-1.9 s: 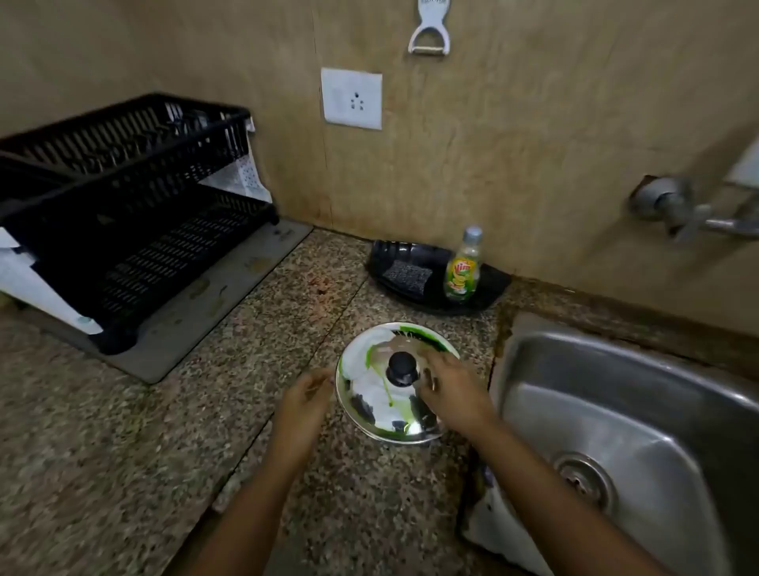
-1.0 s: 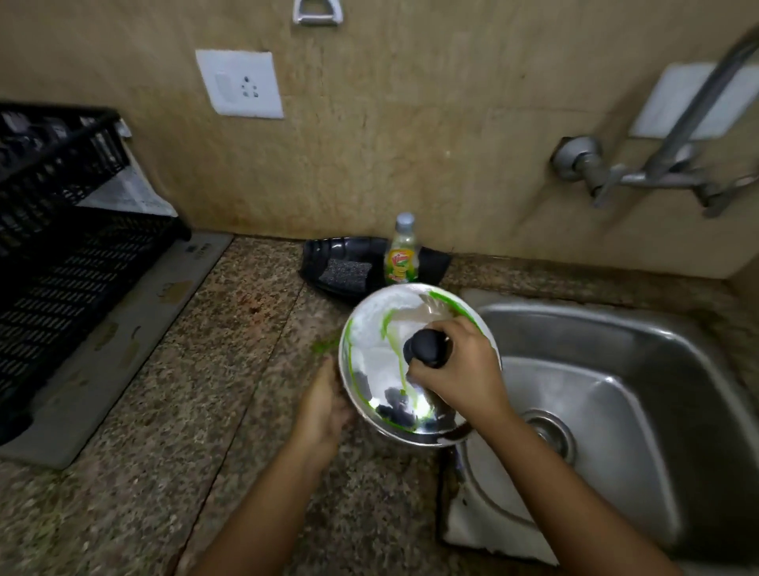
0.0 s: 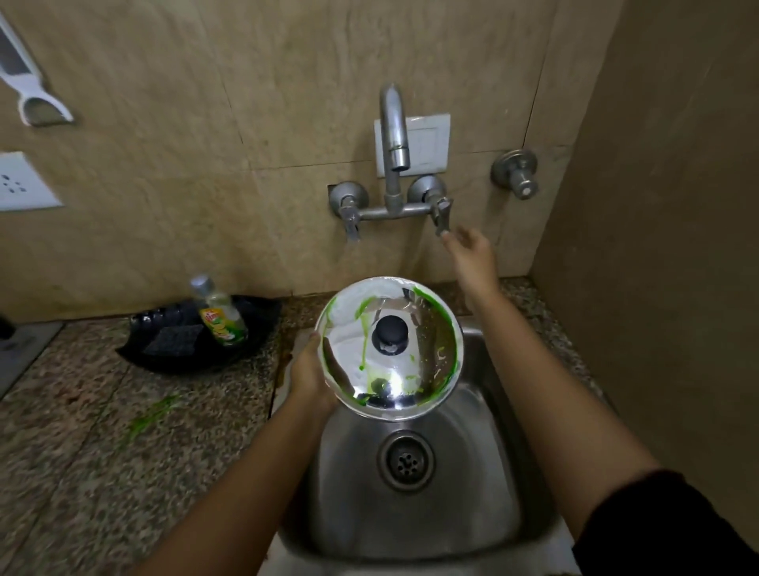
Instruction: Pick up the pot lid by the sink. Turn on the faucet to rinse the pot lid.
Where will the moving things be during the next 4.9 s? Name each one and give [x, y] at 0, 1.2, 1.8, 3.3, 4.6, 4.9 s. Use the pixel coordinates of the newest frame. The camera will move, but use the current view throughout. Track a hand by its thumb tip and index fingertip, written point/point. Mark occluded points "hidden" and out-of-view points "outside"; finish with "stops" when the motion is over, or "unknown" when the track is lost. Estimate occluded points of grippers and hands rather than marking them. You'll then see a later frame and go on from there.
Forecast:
steel pot lid with black knob: [389, 348] [400, 360] [418, 350] [418, 361] [435, 362] [453, 352]
left hand: [320, 333]/[349, 330] [337, 337]/[357, 333] [358, 316]/[372, 320] [353, 319]/[370, 323] [378, 327]/[390, 329] [402, 295]/[410, 305]
right hand: [443, 231]/[450, 230] [385, 305]/[405, 277] [384, 303]/[408, 278] [392, 300]/[377, 292] [388, 310]/[376, 284] [418, 293]/[412, 266]

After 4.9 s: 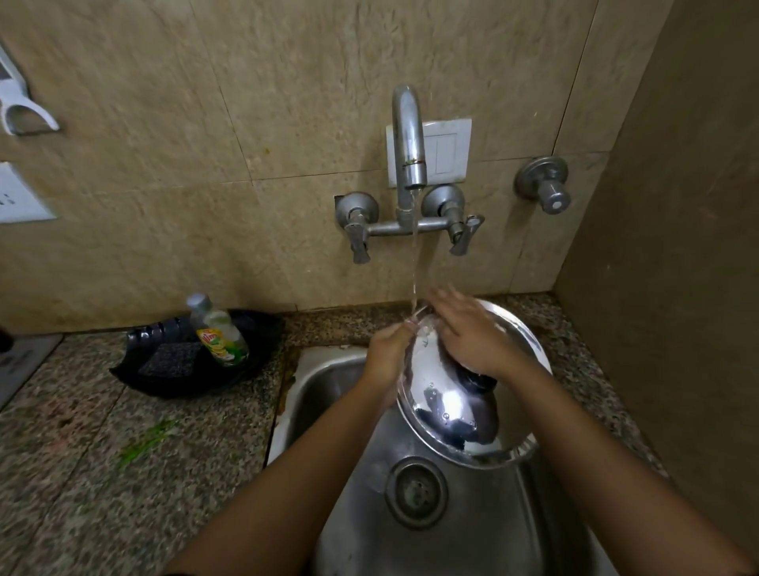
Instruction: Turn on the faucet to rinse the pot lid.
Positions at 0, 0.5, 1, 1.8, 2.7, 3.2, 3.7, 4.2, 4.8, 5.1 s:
steel pot lid with black knob: [472, 384] [454, 398] [420, 370] [412, 441] [422, 420] [435, 416] [443, 414] [441, 416] [432, 416] [419, 397]
left hand: [416, 321]/[425, 332] [396, 323]/[406, 347] [357, 314]/[370, 333] [331, 410]/[370, 418] [359, 387]/[380, 403] [365, 384]/[387, 399] [368, 382]/[392, 397] [366, 385]/[390, 400] [392, 383]/[391, 379] [388, 355]/[389, 354]
right hand: [434, 318]/[427, 287] [426, 305]/[422, 306] [416, 292]/[411, 286] [429, 399]/[433, 392] [428, 392]/[438, 351] [408, 385]/[420, 343] [401, 384]/[412, 343] [388, 391]/[396, 350] [393, 329]/[401, 342] [399, 309]/[407, 322]

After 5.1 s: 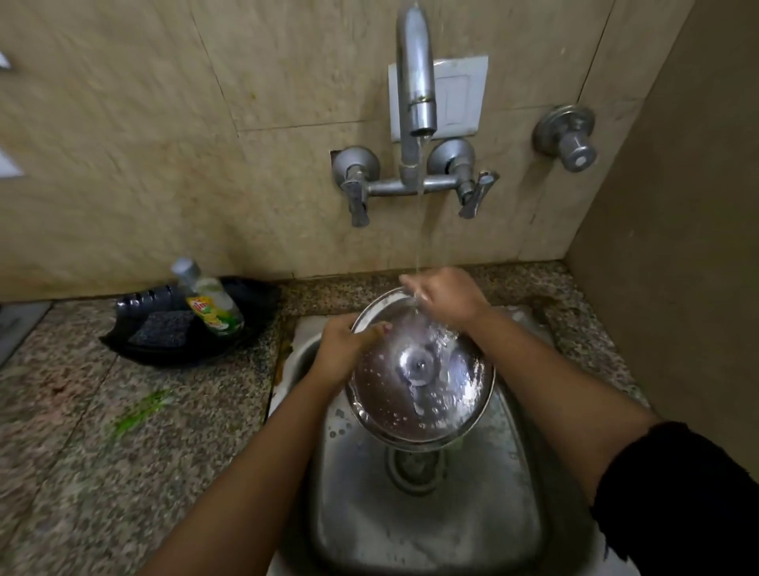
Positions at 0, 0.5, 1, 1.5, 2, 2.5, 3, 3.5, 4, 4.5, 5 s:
steel pot lid with black knob: [420, 369] [432, 371] [431, 367] [436, 402] [437, 353] [423, 342] [430, 349] [412, 349] [423, 346] [403, 363] [412, 359]
left hand: [387, 326]/[389, 325] [408, 332]/[410, 322] [395, 331]/[400, 326] [414, 339]/[420, 335] [364, 303]/[387, 320] [366, 302]/[378, 320] [352, 314]/[374, 322] [338, 312]/[359, 330] [349, 309]/[369, 321] [339, 306]/[359, 332] [329, 315]/[365, 327]
right hand: [400, 277]/[409, 291] [369, 290]/[393, 307] [438, 258]/[442, 290] [398, 288]/[409, 315] [381, 368]/[375, 322] [374, 382]/[365, 335] [377, 386]/[368, 338] [392, 412]/[380, 360] [360, 387]/[354, 333] [480, 367]/[444, 336] [453, 313]/[446, 312]

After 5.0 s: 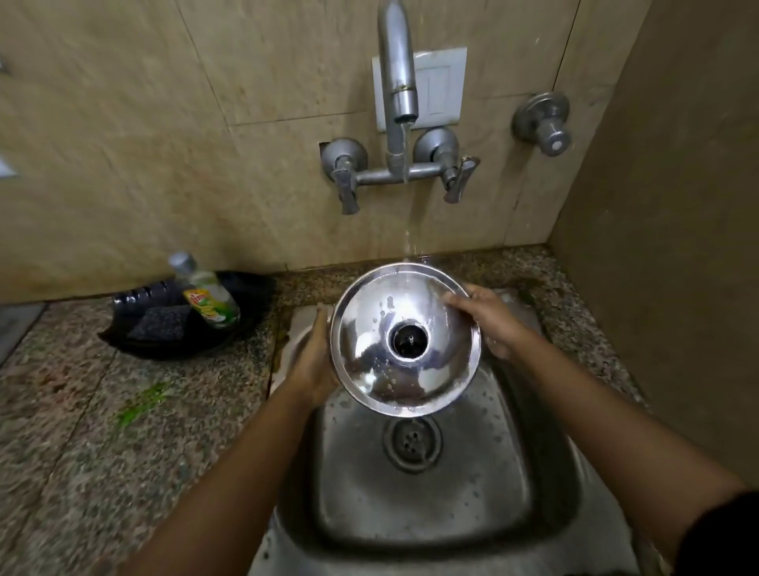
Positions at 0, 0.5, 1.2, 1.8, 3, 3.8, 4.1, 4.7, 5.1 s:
steel pot lid with black knob: [406, 340] [421, 344] [424, 322] [414, 325] [409, 328] [393, 307] [398, 287] [436, 328] [406, 324]
left hand: [324, 301]/[359, 313] [368, 285]/[383, 315] [360, 265]/[374, 289] [355, 265]/[371, 286] [378, 265]/[380, 288] [333, 270]/[343, 288] [340, 270]/[352, 281] [399, 268]/[402, 289] [377, 269]/[381, 278]
right hand: [443, 295]/[436, 295] [390, 262]/[397, 272] [447, 156]/[459, 160] [426, 214]/[432, 224] [386, 227]/[398, 260] [440, 233]/[436, 259] [462, 241]/[450, 246] [410, 260]/[415, 259] [383, 250]/[398, 258]

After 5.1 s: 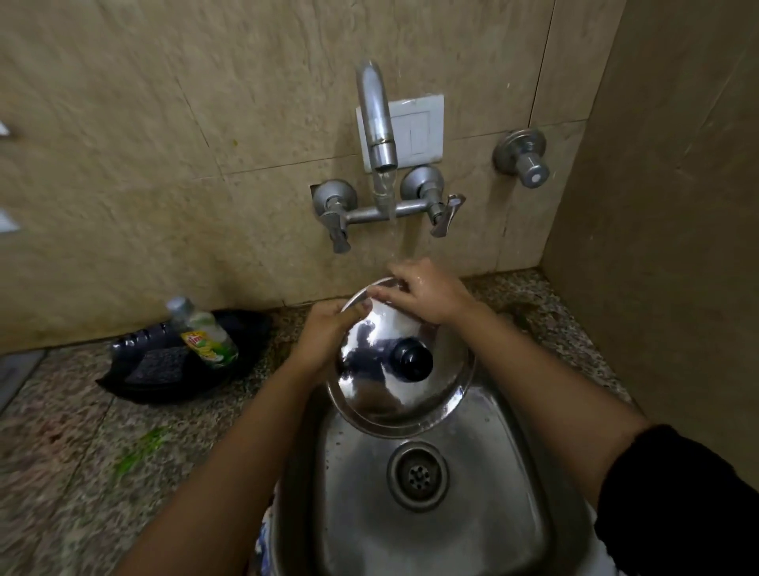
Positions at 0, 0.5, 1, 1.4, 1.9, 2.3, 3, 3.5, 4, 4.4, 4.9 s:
steel pot lid with black knob: [401, 357] [387, 336] [398, 331] [407, 358] [418, 363] [427, 344] [406, 380] [416, 376] [408, 373] [408, 372] [389, 372]
left hand: [369, 304]/[374, 312] [321, 306]/[338, 322] [329, 309]/[352, 321] [343, 321]/[374, 339] [351, 324]/[377, 334] [350, 315]/[377, 327] [366, 349]/[365, 340] [375, 335]/[376, 328] [368, 342]/[370, 331] [375, 324]/[377, 319] [363, 311]/[366, 306]
right hand: [374, 286]/[389, 292] [431, 287]/[431, 262] [374, 387]/[346, 362] [421, 338]/[417, 328] [449, 318]/[452, 322] [371, 377]/[360, 332] [362, 298]/[363, 305] [405, 281]/[398, 292] [383, 286]/[380, 288] [372, 287]/[378, 295] [359, 288]/[376, 301]

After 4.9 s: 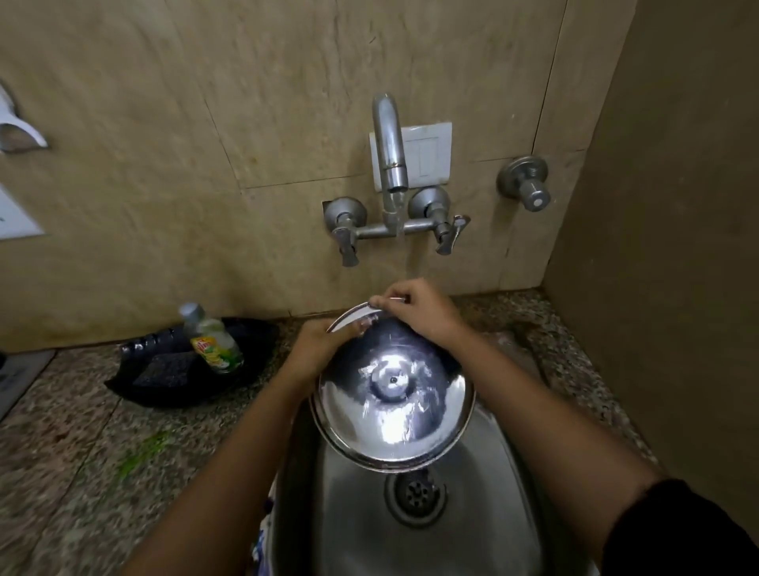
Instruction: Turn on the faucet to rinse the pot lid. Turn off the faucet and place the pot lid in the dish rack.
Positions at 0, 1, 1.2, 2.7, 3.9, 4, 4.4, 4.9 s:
steel pot lid with black knob: [393, 384] [400, 341] [410, 347] [395, 359] [402, 346] [404, 342] [400, 363] [215, 381]
left hand: [369, 323]/[372, 318] [358, 323]/[377, 338] [376, 350]/[397, 359] [331, 315]/[349, 322] [309, 337]/[330, 338] [310, 339]/[330, 337] [309, 364]/[324, 359] [106, 380]/[129, 379]
right hand: [367, 300]/[382, 314] [430, 324]/[433, 331] [452, 305]/[438, 314] [438, 247]/[450, 215] [468, 301]/[450, 290] [472, 297]/[456, 286] [473, 343]/[463, 335] [301, 367]/[285, 342]

